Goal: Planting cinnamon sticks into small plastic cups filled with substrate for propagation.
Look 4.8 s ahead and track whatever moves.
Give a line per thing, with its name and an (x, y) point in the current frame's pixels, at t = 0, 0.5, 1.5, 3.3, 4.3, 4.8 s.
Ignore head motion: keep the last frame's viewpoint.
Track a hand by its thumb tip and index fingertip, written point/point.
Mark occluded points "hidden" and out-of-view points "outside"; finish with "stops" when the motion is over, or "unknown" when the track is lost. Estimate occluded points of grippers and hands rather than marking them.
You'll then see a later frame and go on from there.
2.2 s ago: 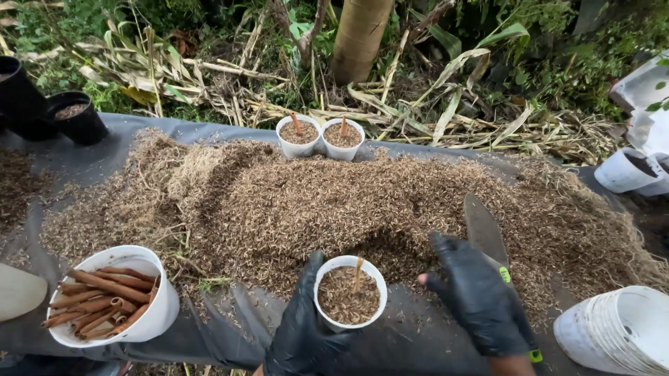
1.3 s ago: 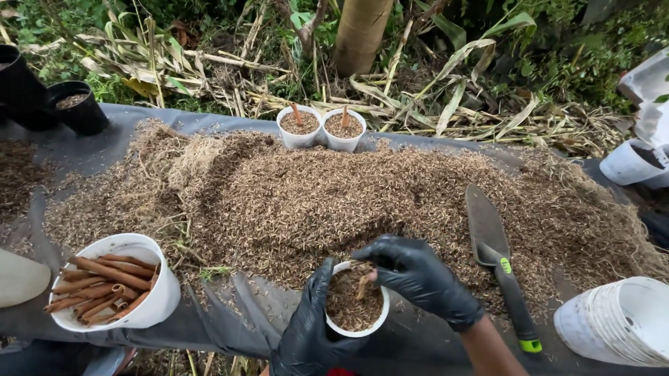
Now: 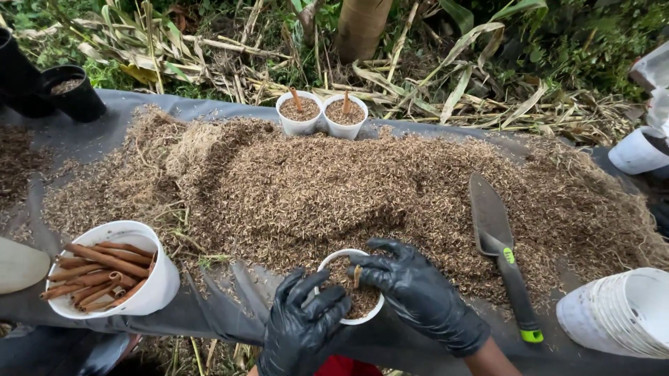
left hand: (354, 321)/(349, 300) (349, 326)/(353, 300) (355, 328)/(352, 290) (355, 327)/(349, 291) (348, 325)/(343, 298) (359, 320)/(353, 284)
right hand: (365, 285)/(348, 269) (380, 299)/(363, 290) (371, 284)/(391, 246) (371, 279)/(364, 275) (364, 303)/(363, 294) (394, 297)/(372, 261)

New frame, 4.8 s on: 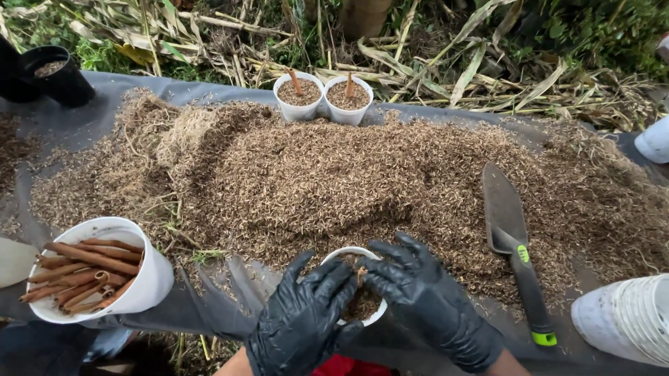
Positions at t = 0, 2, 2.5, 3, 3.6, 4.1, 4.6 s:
left hand: (361, 322)/(355, 283) (354, 337)/(350, 301) (356, 345)/(351, 309) (345, 345)/(344, 303) (366, 341)/(357, 293) (365, 340)/(362, 279) (364, 334)/(363, 279)
right hand: (399, 297)/(376, 259) (384, 279)/(372, 277) (379, 318)/(363, 305) (379, 325)/(368, 306) (375, 302)/(373, 285) (371, 299)/(361, 282) (380, 278)/(361, 268)

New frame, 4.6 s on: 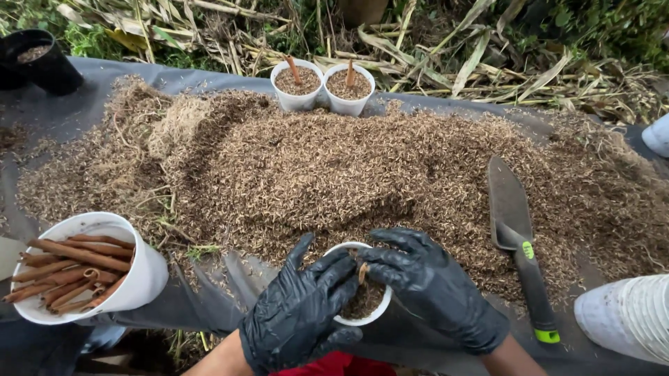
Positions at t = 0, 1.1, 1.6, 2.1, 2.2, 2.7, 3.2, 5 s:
left hand: (363, 332)/(361, 276) (358, 340)/(360, 284) (349, 349)/(353, 296) (348, 352)/(345, 311) (347, 351)/(347, 307) (347, 341)/(351, 296) (353, 337)/(355, 281) (351, 310)/(351, 266)
right hand: (379, 274)/(360, 264) (390, 299)/(392, 258) (384, 306)/(367, 292) (371, 313)/(361, 311) (374, 322)/(366, 297) (379, 288)/(372, 298) (389, 301)/(387, 257) (367, 282)/(351, 266)

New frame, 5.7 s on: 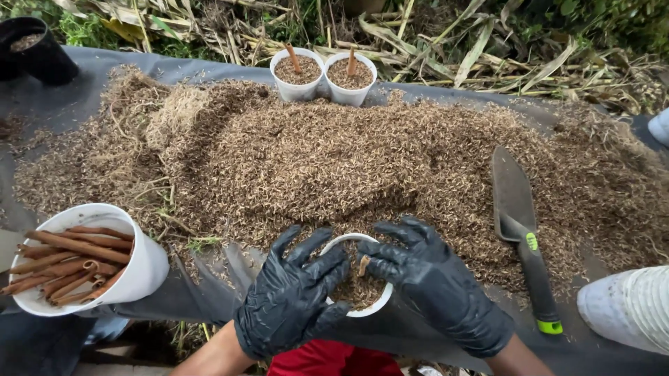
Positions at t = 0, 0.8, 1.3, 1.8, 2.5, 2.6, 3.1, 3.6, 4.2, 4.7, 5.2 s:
left hand: (350, 307)/(348, 266) (349, 338)/(362, 285) (350, 338)/(359, 283) (356, 338)/(359, 285) (342, 314)/(350, 297) (343, 313)/(346, 301) (352, 331)/(366, 259) (350, 330)/(364, 261) (353, 328)/(370, 262) (346, 319)/(364, 262) (340, 328)/(351, 278)
right hand: (377, 273)/(358, 260) (399, 285)/(412, 238) (382, 278)/(365, 262) (403, 284)/(397, 240) (373, 315)/(370, 299) (372, 311)/(371, 303) (383, 274)/(365, 259) (402, 269)/(371, 260) (389, 267)/(366, 255) (389, 277)/(365, 264) (392, 297)/(373, 284)

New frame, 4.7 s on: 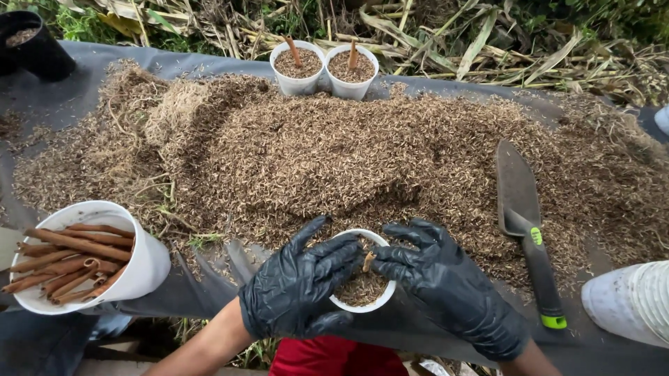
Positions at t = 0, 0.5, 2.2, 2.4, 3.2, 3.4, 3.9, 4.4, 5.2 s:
left hand: (349, 317)/(366, 259) (342, 326)/(353, 276) (334, 294)/(345, 277) (334, 298)/(346, 276) (359, 317)/(362, 270) (359, 328)/(371, 269) (349, 327)/(358, 276) (357, 318)/(343, 252) (363, 320)/(345, 237)
right hand: (391, 274)/(367, 262) (395, 294)/(375, 281) (381, 287)/(375, 299) (365, 308)/(354, 301) (363, 330)/(365, 276) (361, 332)/(364, 278) (378, 318)/(381, 278) (389, 283)/(372, 245) (378, 268)/(359, 237)

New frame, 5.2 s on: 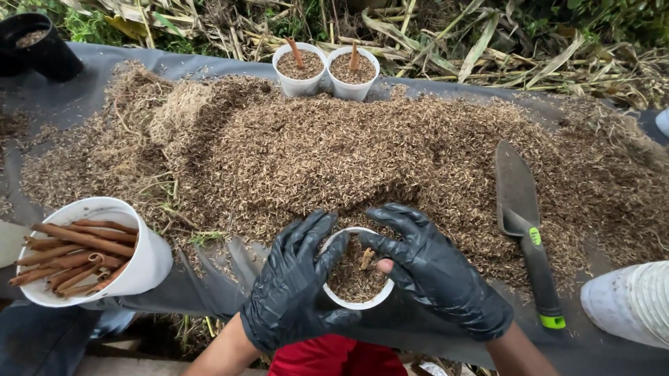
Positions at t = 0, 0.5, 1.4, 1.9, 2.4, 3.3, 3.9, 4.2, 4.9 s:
left hand: (362, 314)/(345, 232) (344, 274)/(349, 229) (353, 319)/(348, 271) (355, 317)/(355, 273) (350, 306)/(345, 290) (349, 303)/(356, 290) (349, 302)/(362, 287) (354, 311)/(344, 264) (355, 304)/(325, 241)
right hand: (377, 263)/(359, 232) (371, 260)/(353, 232) (389, 292)/(372, 260) (379, 314)/(361, 273) (377, 322)/(370, 289) (375, 321)/(366, 290) (384, 307)/(376, 275) (404, 272)/(407, 265) (371, 311)/(384, 227)

